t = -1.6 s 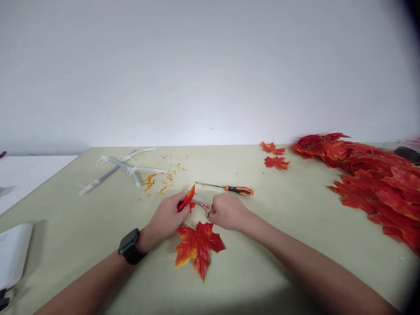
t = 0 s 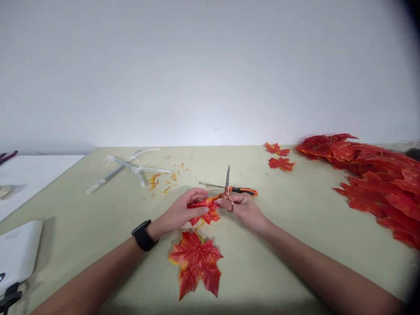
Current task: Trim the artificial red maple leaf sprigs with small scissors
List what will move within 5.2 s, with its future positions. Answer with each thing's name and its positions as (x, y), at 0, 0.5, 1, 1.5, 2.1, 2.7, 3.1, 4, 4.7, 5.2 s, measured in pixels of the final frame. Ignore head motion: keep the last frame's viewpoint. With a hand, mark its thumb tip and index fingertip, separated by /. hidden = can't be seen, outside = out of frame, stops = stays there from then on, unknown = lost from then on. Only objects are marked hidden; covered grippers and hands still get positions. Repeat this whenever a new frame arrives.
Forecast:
red maple sprig with two leaves: (199, 243) (198, 253) (201, 244) (189, 236) (188, 237) (190, 241) (184, 238) (176, 242) (190, 242) (190, 242)
small rose-gold scissors: (227, 189) (221, 196) (230, 189) (227, 190) (223, 194) (223, 195) (224, 193) (226, 191) (227, 193) (229, 190)
left hand: (209, 209)/(210, 196) (210, 218)/(203, 216) (199, 200)/(190, 220) (198, 199)/(201, 191) (201, 197)/(194, 199) (207, 201)/(205, 205) (198, 195)/(196, 198) (199, 196)/(192, 204) (203, 198)/(194, 207) (203, 206)/(199, 187)
right hand: (217, 202)/(217, 207) (213, 213)/(212, 217) (219, 202)/(217, 204) (217, 204)/(215, 207) (214, 208)/(215, 214) (213, 208)/(214, 216) (215, 207)/(213, 213) (217, 205)/(213, 209) (216, 206)/(214, 210) (218, 201)/(216, 208)

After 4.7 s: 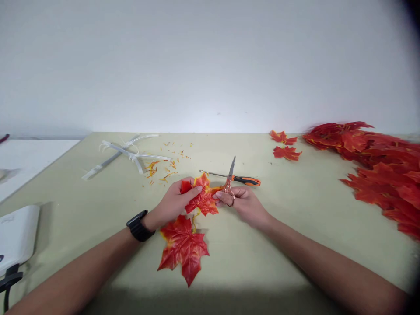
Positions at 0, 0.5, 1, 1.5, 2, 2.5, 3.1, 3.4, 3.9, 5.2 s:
red maple sprig with two leaves: (188, 229) (188, 229) (205, 222) (219, 228) (216, 228) (194, 234) (189, 232) (186, 231) stops
small rose-gold scissors: (229, 180) (232, 177) (245, 168) (233, 178) (232, 179) (228, 185) (219, 186) (213, 194) stops
left hand: (203, 186)/(193, 194) (203, 194)/(199, 175) (200, 188)/(193, 193) (208, 202)/(216, 200) (206, 199)/(205, 187) (200, 195)/(199, 189) (203, 186)/(203, 194) (199, 183)/(199, 191) (199, 183)/(198, 192) (196, 185)/(194, 196)
right hand: (216, 194)/(214, 199) (219, 189)/(216, 196) (231, 176)/(232, 192) (224, 185)/(230, 206) (224, 184)/(230, 204) (223, 203)/(231, 224) (214, 198)/(228, 212) (210, 204)/(229, 212) (212, 206)/(230, 211) (213, 209)/(229, 215)

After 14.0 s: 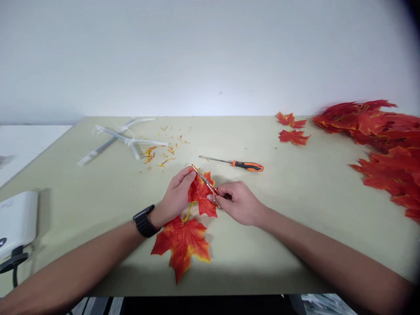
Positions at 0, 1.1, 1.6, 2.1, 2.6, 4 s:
small rose-gold scissors: (209, 184) (209, 185) (209, 185) (209, 184) (210, 185) (226, 167)
right hand: (214, 197)/(228, 205) (212, 197)/(228, 205) (211, 197)/(229, 205) (212, 197)/(229, 205) (214, 197)/(228, 205) (220, 171)/(226, 189)

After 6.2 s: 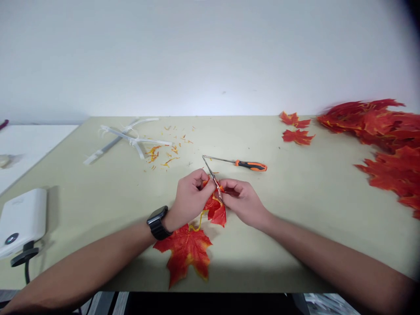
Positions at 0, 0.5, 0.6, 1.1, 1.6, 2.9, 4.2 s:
red maple sprig with two leaves: (191, 231) (201, 223) (202, 224) (209, 226) (211, 230) (223, 216) (210, 215)
small rose-gold scissors: (215, 180) (234, 165) (231, 168) (237, 165) (220, 173) (232, 167) (219, 175)
right hand: (216, 196)/(217, 196) (221, 180)/(224, 188) (219, 182)/(222, 190) (222, 176)/(226, 187) (219, 189)/(225, 195) (224, 180)/(239, 190) (220, 187)/(240, 188)

